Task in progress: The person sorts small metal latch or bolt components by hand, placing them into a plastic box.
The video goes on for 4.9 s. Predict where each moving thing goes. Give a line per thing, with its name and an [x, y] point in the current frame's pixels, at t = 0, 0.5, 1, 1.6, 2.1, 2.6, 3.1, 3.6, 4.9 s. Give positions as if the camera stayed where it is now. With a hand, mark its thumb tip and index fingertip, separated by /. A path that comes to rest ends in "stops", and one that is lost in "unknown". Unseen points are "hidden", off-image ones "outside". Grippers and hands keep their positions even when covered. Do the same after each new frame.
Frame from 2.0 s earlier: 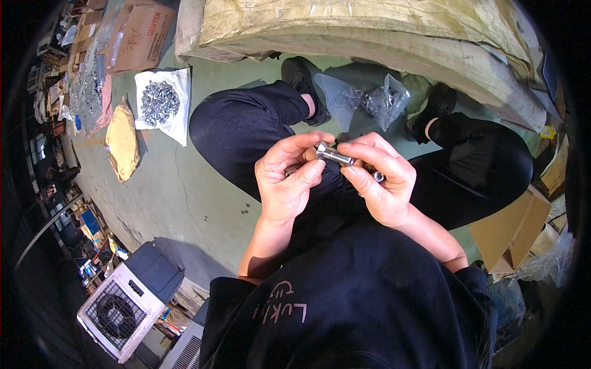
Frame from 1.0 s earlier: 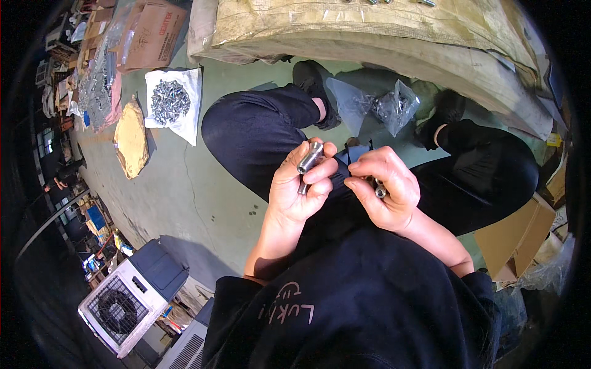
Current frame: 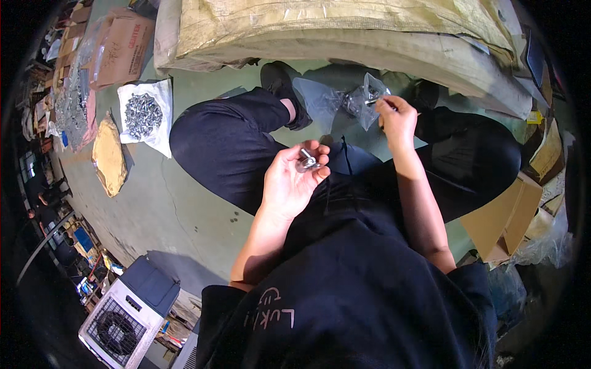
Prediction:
steel flat-head bolt: [307, 161] [315, 156] [328, 154] [324, 143] [320, 145] [351, 149] hidden hidden hidden
steel flat-head bolt: [314, 167] [317, 169] [309, 184] [285, 166] [291, 168] [296, 170] [312, 156] [312, 158] [308, 160]
small bunch of steel bolts: [392, 106] [380, 120] [361, 143] [360, 149] [361, 154] [357, 160] [346, 162] [351, 174] [346, 177]
left hand: [291, 143]/[312, 144] [310, 160]/[318, 127] [312, 168]/[316, 124] [311, 159]/[307, 133] [308, 159]/[300, 132] [283, 145]/[291, 116] [260, 143]/[273, 111] [297, 161]/[297, 139] [293, 163]/[289, 137]
right hand: [377, 102]/[377, 100] [364, 102]/[364, 95] [332, 158]/[325, 144] [335, 148]/[329, 130] [332, 155]/[326, 136] [352, 139]/[349, 141] [313, 166]/[312, 152] [319, 171]/[320, 153] [315, 178]/[320, 160]

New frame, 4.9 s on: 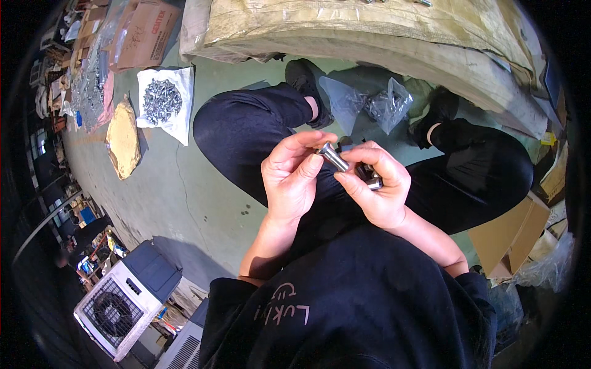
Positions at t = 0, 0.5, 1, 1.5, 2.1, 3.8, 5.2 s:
left hand: [319, 159]/[317, 133] [312, 153]/[319, 140] [314, 145]/[323, 139] [322, 149]/[329, 151] [332, 160]/[324, 143] [325, 158]/[327, 132] [340, 129]/[349, 125]
right hand: [338, 175]/[345, 158] [332, 181]/[343, 168] [336, 172]/[343, 151] [341, 163]/[342, 148] [354, 147]/[338, 145] [341, 175]/[346, 163] [394, 109]/[396, 108]

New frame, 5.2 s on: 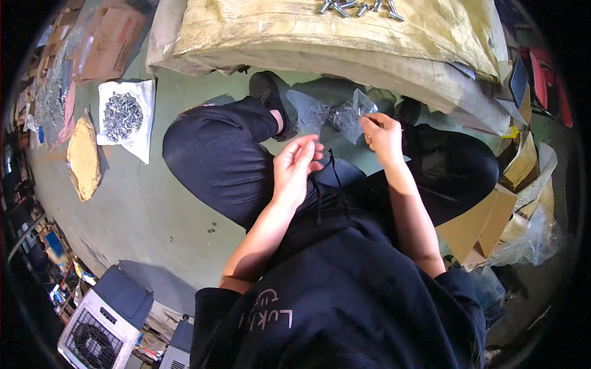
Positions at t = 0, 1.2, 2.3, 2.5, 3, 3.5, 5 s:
left hand: [312, 143]/[320, 139] [204, 123]/[195, 116] outside outside outside outside outside
right hand: [363, 122]/[364, 120] [319, 123]/[320, 120] [354, 140]/[352, 135] [359, 140]/[355, 132] [356, 147]/[351, 137] [352, 148]/[348, 139] [353, 152]/[349, 136]

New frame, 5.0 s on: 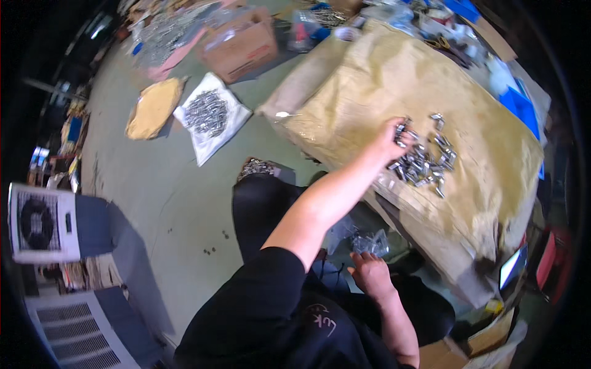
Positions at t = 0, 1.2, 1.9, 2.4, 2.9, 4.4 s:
handful of steel bolts: [402, 135] [333, 266] [327, 261] [320, 262] [318, 262] [313, 264]
steel flat-head bolt: hidden [357, 267] [355, 267] [347, 277] [346, 277] [349, 267]
left hand: [404, 118]/[406, 123] [341, 244]/[350, 243] [344, 266]/[349, 253] [339, 268]/[348, 256] [335, 271]/[345, 262] [329, 267]/[340, 262]
right hand: [352, 269]/[356, 258] [351, 271]/[362, 260] [351, 270]/[359, 255] [359, 272]/[344, 277] [357, 265]/[347, 264] [358, 273]/[368, 248]

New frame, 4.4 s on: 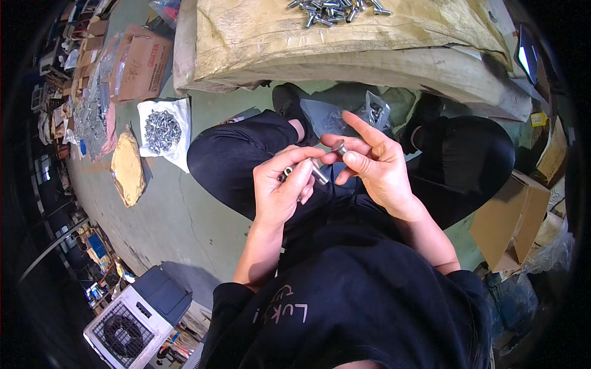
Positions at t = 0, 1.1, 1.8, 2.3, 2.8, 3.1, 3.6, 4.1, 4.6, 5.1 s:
steel flat-head bolt: [338, 149] [338, 158] [335, 158] [334, 158] [333, 161] [333, 162] [340, 158] [357, 174] hidden hidden
steel flat-head bolt: [319, 173] [330, 179] [327, 178] [326, 179] [324, 178] [324, 180] [322, 171] [317, 165] [321, 160] [324, 161]
steel flat-head bolt: hidden [301, 166] [299, 165] [297, 164] [296, 164] [296, 163] stops
left hand: [308, 163]/[317, 149] [325, 169]/[324, 147] [321, 169]/[319, 144] [319, 168]/[317, 142] [316, 168]/[316, 144] [316, 168]/[316, 143] [313, 168]/[314, 144] [304, 169]/[303, 144] [306, 169]/[304, 143] [303, 167]/[308, 146]
right hand: [349, 148]/[347, 114] [351, 163]/[345, 148] [351, 164]/[342, 158] [347, 168]/[340, 152] [344, 173]/[342, 155] [343, 173]/[342, 155] [348, 168]/[348, 151] [362, 153]/[352, 156] [338, 165]/[329, 165] [331, 174]/[331, 163]

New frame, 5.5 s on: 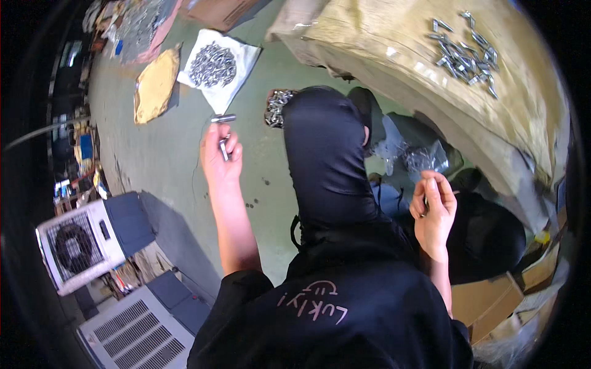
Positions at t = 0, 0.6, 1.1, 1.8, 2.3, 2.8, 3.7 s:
handful of steel bolts: [224, 149] [269, 147] [326, 189] [361, 186] stops
steel flat-head bolt: [379, 178] [357, 178] [339, 179] [405, 181] [401, 182] stops
left hand: [217, 126]/[225, 125] [266, 134]/[269, 132] [336, 186]/[343, 138] [389, 189]/[394, 170] stops
right hand: [431, 180]/[425, 173] [411, 166]/[405, 162] [359, 194]/[360, 175] [417, 189]/[412, 172] [405, 195]/[409, 179] stops

